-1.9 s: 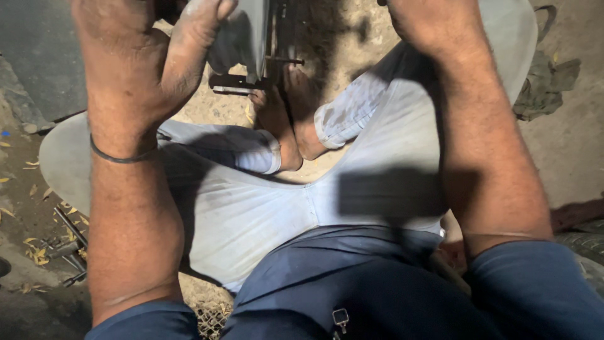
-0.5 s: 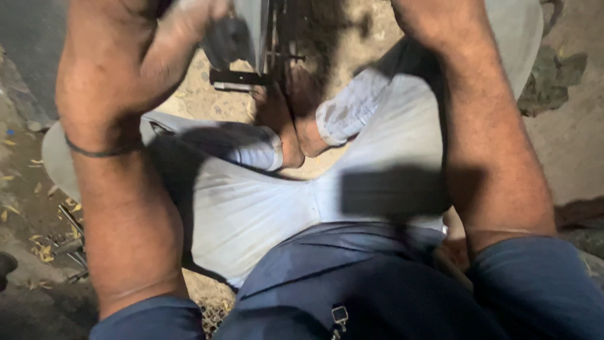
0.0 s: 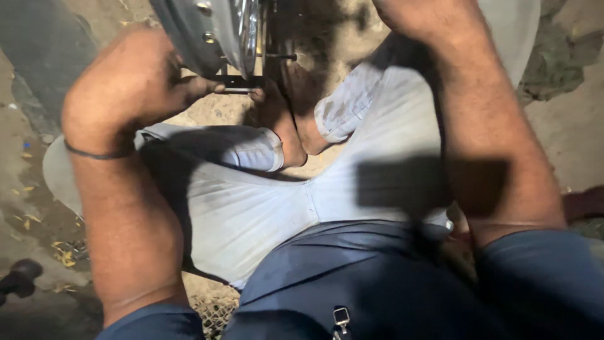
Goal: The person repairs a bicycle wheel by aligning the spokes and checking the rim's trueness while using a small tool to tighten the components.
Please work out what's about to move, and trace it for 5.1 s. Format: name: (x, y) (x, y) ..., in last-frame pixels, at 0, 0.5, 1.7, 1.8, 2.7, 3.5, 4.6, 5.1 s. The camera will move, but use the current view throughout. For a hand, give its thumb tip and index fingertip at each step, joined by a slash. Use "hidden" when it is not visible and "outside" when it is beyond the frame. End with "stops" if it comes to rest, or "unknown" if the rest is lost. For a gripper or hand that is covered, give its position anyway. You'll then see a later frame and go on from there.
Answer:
silver spoked wheel rim: (215, 28) (217, 8) outside outside outside outside outside outside
left hand: (211, 87)/(209, 63) (182, 27)/(158, 8) (133, 5)/outside (128, 12)/outside (141, 14)/(122, 0) (129, 14)/(118, 7) outside (177, 51)/(166, 16)

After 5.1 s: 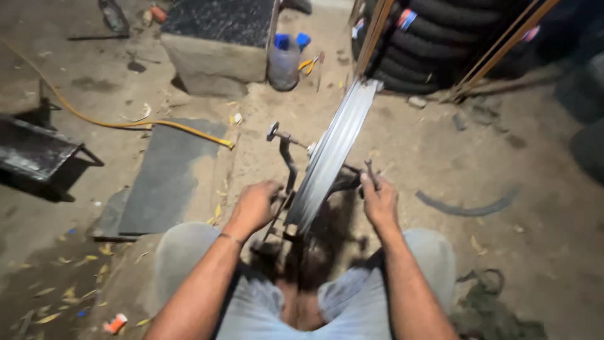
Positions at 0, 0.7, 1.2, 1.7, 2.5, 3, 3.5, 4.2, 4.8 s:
silver spoked wheel rim: (330, 153) (312, 189) (337, 178) (353, 178) (350, 179) (316, 173) (325, 176) (311, 175) (321, 177)
small metal spoke wrench: (371, 173) (356, 173) hidden hidden hidden hidden hidden hidden hidden
left hand: (271, 199)/(277, 184) (276, 195)/(276, 188) (262, 214)/(266, 210) (276, 208)/(278, 210) (273, 208)/(273, 211) (298, 215)/(291, 198) (296, 225)/(289, 213) (300, 206)/(299, 175) (303, 209)/(296, 195)
right hand: (362, 179)/(362, 191) (353, 177)/(352, 189) (400, 166)/(395, 179) (390, 171)/(384, 175) (380, 172)/(381, 188) (379, 176)/(376, 188) stops

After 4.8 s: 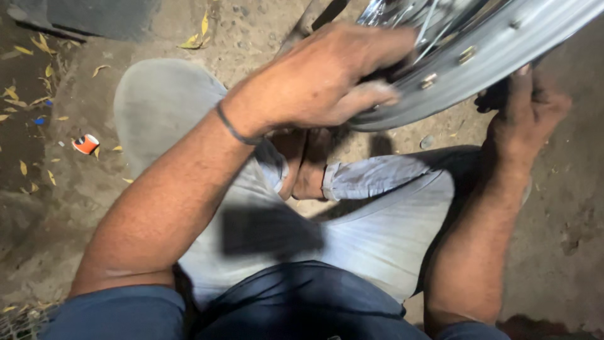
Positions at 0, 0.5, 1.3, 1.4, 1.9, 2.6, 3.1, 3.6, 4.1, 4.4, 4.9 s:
silver spoked wheel rim: (462, 52) (469, 52) (428, 56) (430, 31) outside outside outside outside outside (479, 10) outside
small metal spoke wrench: hidden hidden (442, 104) (487, 95) (500, 61) (466, 48) (449, 41) (476, 58) hidden hidden hidden
left hand: (388, 104)/(386, 70) (367, 118)/(378, 86) (401, 72)/(393, 40) (397, 58)/(394, 39) (401, 46)/(405, 29) (440, 19)/(437, 7) (431, 26)/outside (428, 40)/outside (434, 42)/(445, 1) (441, 44)/(444, 20) (478, 32)/outside
right hand: (519, 65)/(492, 80) (490, 84)/(482, 88) (433, 112)/(448, 109) (482, 102)/(492, 97) (503, 70)/(518, 52) (406, 63)/(409, 80) (448, 61)/(450, 57) (519, 20)/(493, 7) outside (535, 7)/outside (455, 89)/(454, 83)

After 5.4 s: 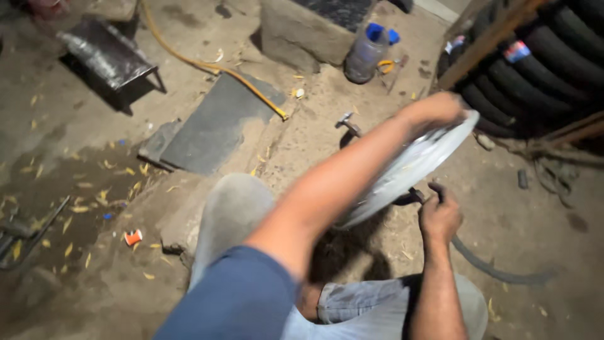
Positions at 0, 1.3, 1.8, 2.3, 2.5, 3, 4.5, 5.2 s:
silver spoked wheel rim: (411, 168) (399, 173) (405, 171) stops
small metal spoke wrench: hidden (453, 173) (454, 190) hidden hidden hidden hidden hidden
left hand: (470, 122)/(457, 121) (341, 169)/(346, 165) (355, 170)/(354, 163) (355, 147)/(348, 147) (361, 151)/(360, 154) (360, 159)/(357, 156) stops
right hand: (438, 196)/(436, 183) (457, 182)/(458, 172) (456, 191)/(456, 184) (452, 186)/(451, 182) (451, 187)/(450, 183) (449, 190)/(448, 183) stops

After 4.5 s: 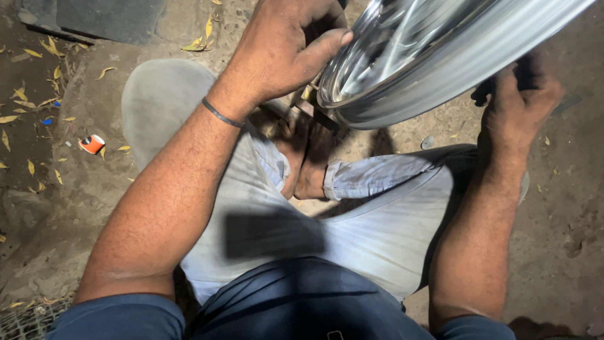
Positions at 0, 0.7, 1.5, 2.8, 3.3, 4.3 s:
silver spoked wheel rim: (439, 47) (441, 47) (440, 50) (429, 54) stops

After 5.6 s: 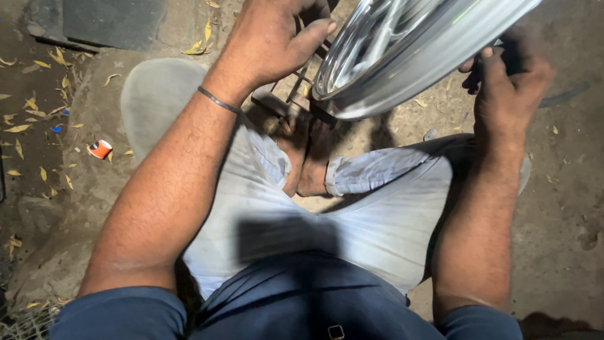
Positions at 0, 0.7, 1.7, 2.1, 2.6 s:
left hand: (327, 26)/(319, 19) (327, 27)/(317, 22) (327, 27)/(317, 19) (329, 30)/(321, 21) (354, 68)/(346, 53)
right hand: (489, 49)/(488, 32) (494, 50)/(493, 28) (489, 50)/(487, 33) (486, 48)/(484, 33) (483, 53)/(479, 47)

